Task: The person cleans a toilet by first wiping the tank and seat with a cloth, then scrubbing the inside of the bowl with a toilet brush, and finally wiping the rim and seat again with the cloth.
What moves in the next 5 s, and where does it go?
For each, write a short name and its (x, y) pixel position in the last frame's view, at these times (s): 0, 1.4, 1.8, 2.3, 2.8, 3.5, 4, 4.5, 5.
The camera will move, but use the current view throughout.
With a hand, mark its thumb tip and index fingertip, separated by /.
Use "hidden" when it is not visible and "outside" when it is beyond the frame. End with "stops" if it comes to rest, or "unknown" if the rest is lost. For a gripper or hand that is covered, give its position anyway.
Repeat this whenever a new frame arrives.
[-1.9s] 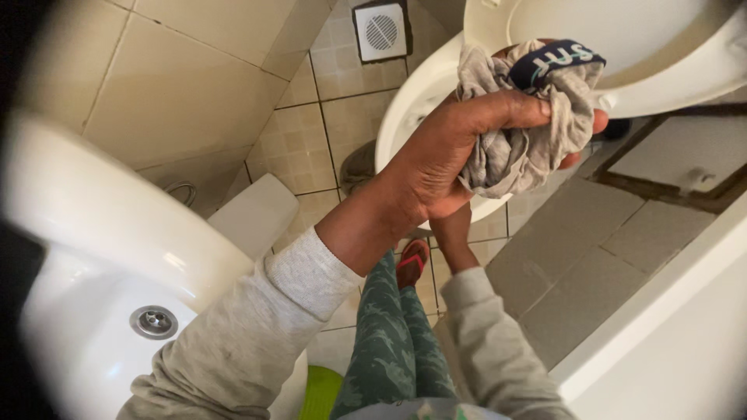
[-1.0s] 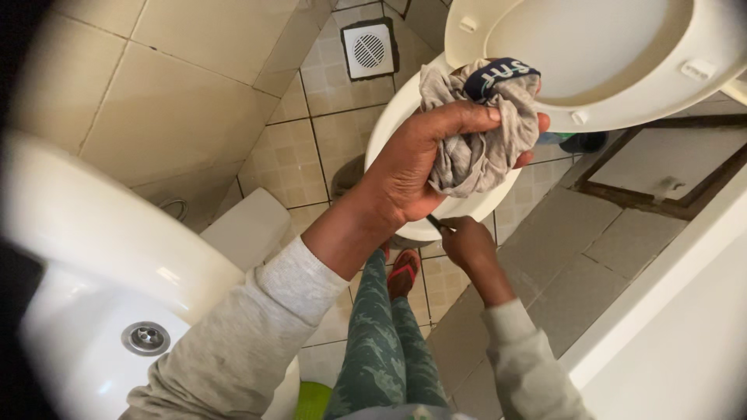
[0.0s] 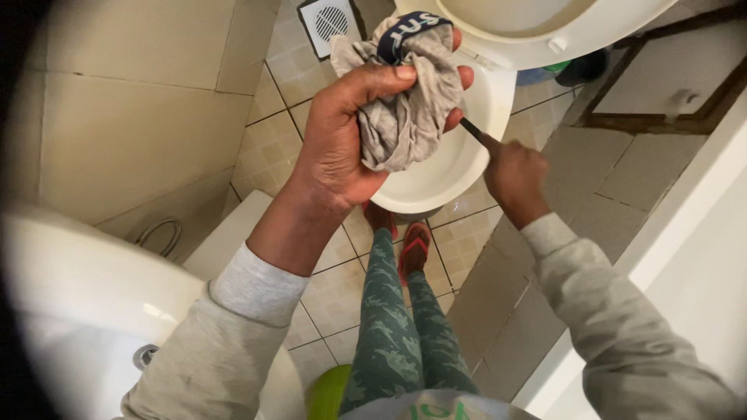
grey cloth with navy band: (406, 99) (386, 85) (385, 87) (371, 73) (374, 66) (372, 60) (393, 54) (377, 62) (391, 58)
black-handled toilet brush: (469, 127) (428, 191) (441, 181) (416, 139) (390, 97) (388, 121) (446, 193) (381, 116) (360, 141)
left hand: (402, 73)/(448, 48) (380, 62)/(424, 54) (372, 60)/(419, 54) (354, 52)/(410, 48) (366, 42)/(415, 42) (363, 38)/(403, 44) (386, 33)/(424, 23) (370, 38)/(409, 40) (378, 26)/(426, 26)
right hand: (501, 158)/(487, 143) (469, 208)/(455, 194) (467, 188)/(455, 180) (418, 175)/(424, 170) (464, 135)/(466, 132) (438, 160)/(433, 162) (484, 202)/(469, 194) (414, 154)/(419, 154) (427, 189)/(428, 187)

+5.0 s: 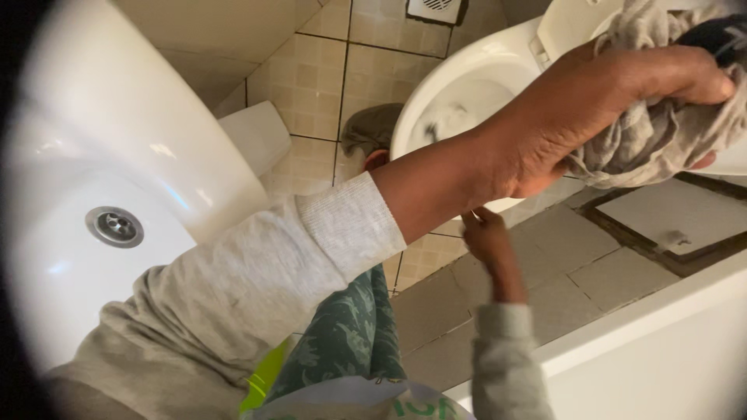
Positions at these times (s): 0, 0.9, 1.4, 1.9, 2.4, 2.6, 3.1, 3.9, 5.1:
grey cloth with navy band: (665, 114) (666, 108) (649, 108) (662, 109) (675, 109) (676, 101) (697, 107) (684, 102) (673, 87)
black-handled toilet brush: (433, 135) (493, 202) (497, 204) (501, 206) (497, 167) (495, 151) (491, 108) (484, 119) (478, 197)
left hand: (709, 86)/(715, 106) (697, 83)/(707, 108) (689, 89)/(689, 114) (715, 88)/(717, 112) (714, 82)/(718, 99) (721, 76)/(726, 93) (740, 84)/(736, 100) (707, 91)/(722, 100) (673, 77)/(698, 90)
right hand: (472, 212)/(470, 210) (494, 207)/(488, 198) (486, 158)/(474, 159) (521, 242)/(516, 232) (452, 150)/(451, 144) (476, 179)/(475, 171) (486, 193)/(481, 199) (469, 154)/(472, 161) (474, 162)/(477, 159)

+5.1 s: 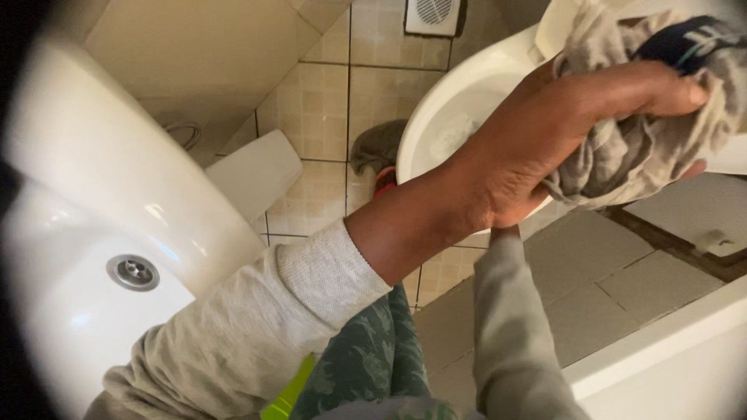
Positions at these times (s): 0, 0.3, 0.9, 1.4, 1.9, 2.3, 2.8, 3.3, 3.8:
grey cloth with navy band: (642, 123) (658, 133) (639, 129) (652, 141) (650, 138) (652, 119) (629, 99) (638, 96) (636, 97)
black-handled toilet brush: (477, 208) (476, 233) (487, 220) (498, 208) (490, 217) (484, 223) (476, 232) hidden hidden
left hand: (637, 116)/(672, 122) (684, 119)/(708, 127) (665, 107)/(685, 135) (675, 111)/(701, 133) (675, 116)/(700, 137) (648, 93)/(679, 113) (662, 70)/(685, 83) (659, 63)/(691, 81) (663, 63)/(697, 79)
right hand: (472, 170)/(475, 166) (498, 252)/(492, 246) (466, 151)/(461, 161) (520, 217)/(512, 214) (473, 200)/(472, 203) (463, 159)/(461, 168) (506, 258)/(501, 251) (492, 192)/(479, 173) (569, 196)/(557, 186)

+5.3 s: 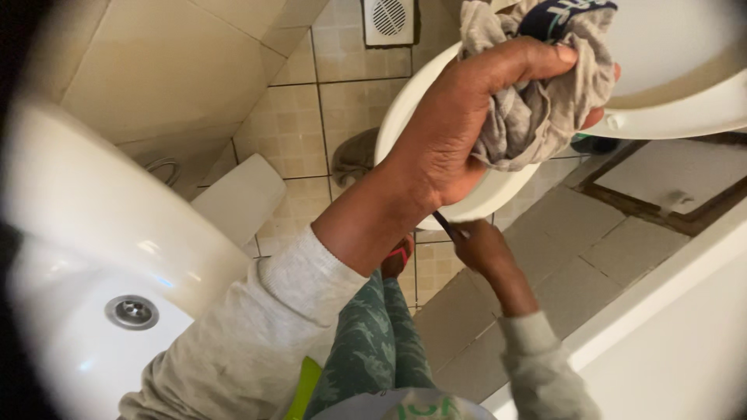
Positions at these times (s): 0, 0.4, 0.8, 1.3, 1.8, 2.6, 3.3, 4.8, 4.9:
grey cloth with navy band: (543, 91) (540, 85) (542, 85) (552, 85) (544, 75) (531, 81) (534, 74) (521, 69) (519, 71)
black-handled toilet brush: (442, 222) (459, 217) (479, 212) (461, 221) (463, 221) (466, 220) (416, 159) (467, 210) (470, 210)
left hand: (552, 60)/(584, 73) (553, 54)/(576, 75) (548, 59)/(577, 71) (547, 55)/(578, 67) (538, 49)/(571, 68) (522, 61)/(557, 60) (526, 64)/(559, 62) (517, 61)/(549, 66) (514, 54)/(549, 59)
right hand: (461, 230)/(457, 226) (461, 182)/(463, 183) (483, 209)/(481, 206) (474, 222)/(474, 227) (443, 159)/(437, 163) (471, 232)/(466, 224) (450, 198)/(456, 198) (479, 182)/(472, 187) (455, 162)/(449, 164)

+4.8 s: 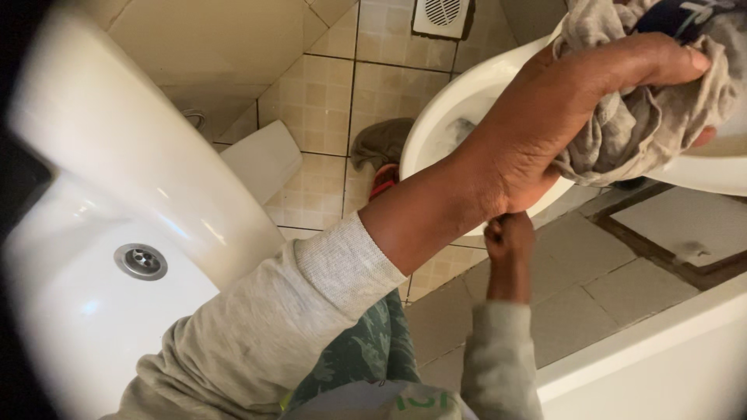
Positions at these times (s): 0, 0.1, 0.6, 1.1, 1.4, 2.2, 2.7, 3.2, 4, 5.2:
grey cloth with navy band: (642, 99) (641, 102) (655, 116) (652, 111) (649, 110) (651, 112) (650, 126) (665, 162) (670, 161) (690, 167)
black-handled toilet brush: (496, 222) (500, 222) (517, 222) (492, 161) (476, 122) (470, 129) (514, 188) (466, 191) (476, 179) (496, 231)
left hand: (645, 91)/(674, 101) (647, 83)/(680, 94) (680, 81)/(688, 115) (666, 86)/(673, 121) (631, 95)/(670, 99) (641, 97)/(670, 104) (649, 99)/(680, 114) (679, 122)/(710, 127) (697, 136)/(716, 129) (720, 135)/(744, 136)
right hand: (514, 195)/(506, 199) (492, 170)/(486, 171) (531, 265)/(518, 246) (481, 175)/(478, 175) (482, 187)/(479, 192) (477, 191)/(481, 185) (517, 199)/(511, 198) (481, 188)/(476, 188) (474, 215)/(472, 207) (521, 270)/(507, 248)

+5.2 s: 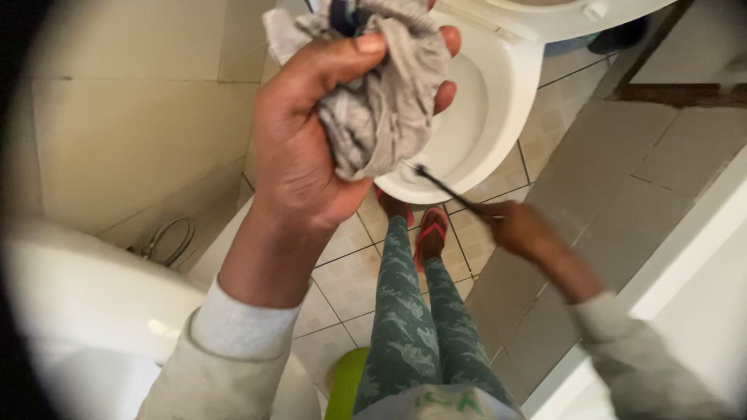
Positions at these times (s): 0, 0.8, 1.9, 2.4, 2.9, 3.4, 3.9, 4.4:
grey cloth with navy band: (376, 91) (375, 92) (379, 93) (383, 90) (374, 73) (368, 77) (376, 87) (342, 89)
black-handled toilet brush: (449, 192) (432, 128) (434, 141) (462, 183) hidden hidden hidden hidden
left hand: (356, 50)/(403, 27) (358, 60)/(401, 26) (365, 52)/(409, 27) (365, 52)/(411, 39) (349, 49)/(400, 38) (349, 48)/(400, 39) (360, 54)/(405, 49) (319, 72)/(369, 63)
right hand: (492, 217)/(471, 202) (438, 148)/(434, 149) (446, 164)/(442, 163) (511, 177)/(504, 178) (444, 161)/(447, 158) (429, 160)/(428, 158) (478, 126)/(478, 122) (401, 97)/(388, 95)

